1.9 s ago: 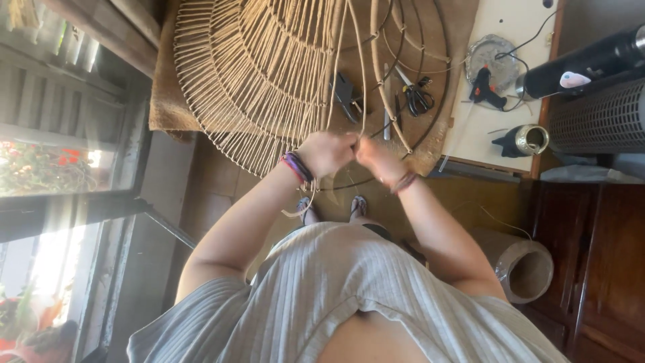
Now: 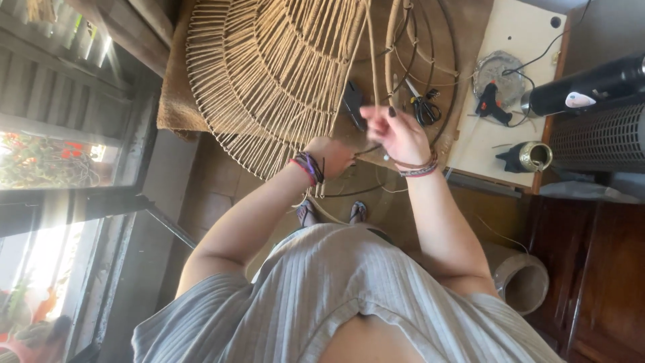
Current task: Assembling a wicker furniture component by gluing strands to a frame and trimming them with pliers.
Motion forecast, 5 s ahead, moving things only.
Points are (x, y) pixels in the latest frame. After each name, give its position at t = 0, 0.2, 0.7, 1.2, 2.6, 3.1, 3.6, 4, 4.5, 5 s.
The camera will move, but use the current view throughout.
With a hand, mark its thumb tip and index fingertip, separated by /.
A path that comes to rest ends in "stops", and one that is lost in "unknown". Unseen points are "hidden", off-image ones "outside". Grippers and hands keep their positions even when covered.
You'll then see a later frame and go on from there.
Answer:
long tan wicker strand: (376, 96) (358, 175) (358, 164) (356, 167) (353, 128) (338, 131) (322, 93) (317, 100) (333, 113) (350, 142)
left hand: (350, 160)/(346, 156) (349, 144)/(366, 136) (351, 129)/(364, 141) (356, 137)/(363, 146) (367, 158)/(372, 148) (332, 138)/(330, 157) (320, 102)/(333, 121) (314, 93)/(330, 106) (330, 99)/(336, 93) (307, 88)/(334, 89)
right hand: (387, 122)/(365, 119) (366, 192)/(366, 202) (370, 194)/(367, 199) (373, 189)/(368, 196) (377, 15)/(374, 4) (391, 2)/outside (347, 84)/(334, 64) (309, 93)/(319, 88) (321, 90)/(318, 83) (349, 180)/(341, 182)

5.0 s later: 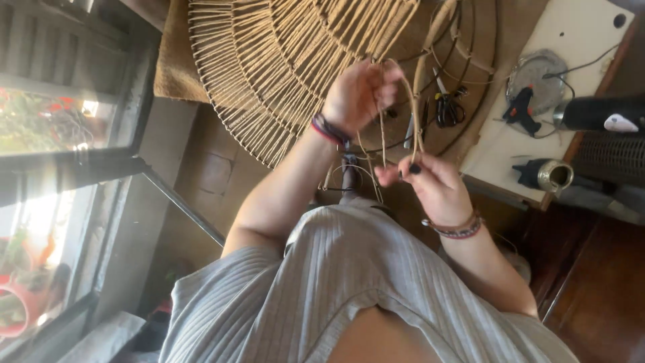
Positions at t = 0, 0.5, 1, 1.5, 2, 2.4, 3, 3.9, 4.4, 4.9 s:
long tan wicker strand: (414, 126) (452, 121) (384, 117) (403, 113) (405, 127) (390, 116) (384, 161) (376, 143) (386, 151) (388, 145)
left hand: (367, 60)/(396, 63) (369, 112)/(380, 115) (361, 134)/(363, 130) (382, 137)/(366, 134) (374, 154)/(363, 147) (378, 151)/(361, 148) (375, 144)/(369, 140) (373, 148)/(364, 143) (371, 144)/(371, 141) (384, 142)/(376, 158)
right hand: (412, 168)/(407, 170) (443, 182)/(434, 184) (418, 107)/(384, 94) (384, 110)/(372, 118) (416, 110)/(393, 110) (404, 135)/(388, 130) (400, 158)/(399, 165) (398, 166)/(394, 169) (404, 170)/(402, 169) (396, 172)/(389, 173)

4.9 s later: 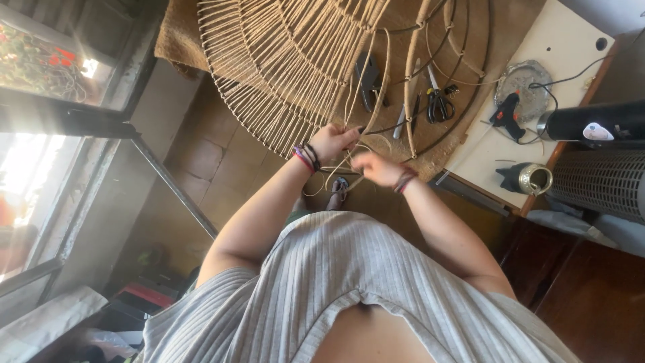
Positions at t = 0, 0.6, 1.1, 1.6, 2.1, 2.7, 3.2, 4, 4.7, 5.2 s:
long tan wicker strand: (363, 139) (383, 118) (388, 131) (364, 132) (376, 134) (359, 81) (359, 83) (377, 132) (347, 185) (386, 191)
left hand: (359, 135)/(349, 150) (361, 146)/(349, 151) (366, 157)/(352, 158) (369, 157)/(352, 156) (368, 118)/(379, 111) (344, 103)/(356, 118) (348, 95)/(361, 112) (333, 125)/(353, 118) (340, 172)/(346, 181) (340, 187)/(330, 188)
right hand: (368, 168)/(361, 169) (384, 141)/(375, 138) (385, 155)/(374, 149) (403, 138)/(386, 131) (414, 91)/(412, 71) (382, 58)/(379, 26) (364, 80)/(356, 85) (359, 165)/(353, 169) (369, 221)/(370, 227) (399, 173)/(377, 166)

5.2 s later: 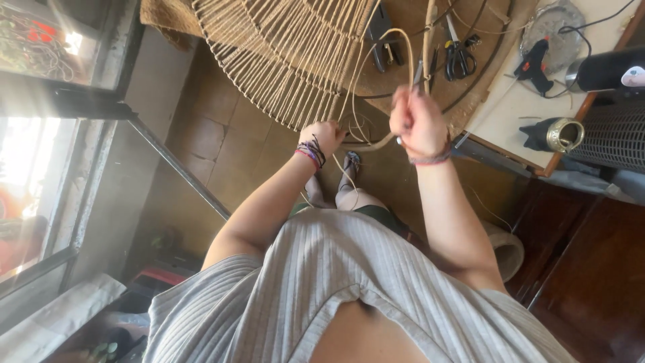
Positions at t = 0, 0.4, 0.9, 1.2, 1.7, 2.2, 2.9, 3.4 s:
long tan wicker strand: (395, 131) (383, 117) (383, 125) (381, 138) (387, 118) (389, 126) (379, 132) (379, 114)
left hand: (346, 134)/(335, 138) (353, 147)/(335, 146) (351, 151)/(340, 152) (358, 151)/(351, 156) (354, 151)/(341, 157) (348, 155)/(338, 156) (351, 145)/(340, 156) (347, 154)/(337, 155)
right hand: (409, 104)/(385, 99) (377, 117)/(365, 115) (395, 119)/(375, 121) (375, 168)/(363, 173) (379, 134)/(368, 133) (387, 125)/(374, 120) (368, 164)/(360, 171) (383, 115)/(367, 109)

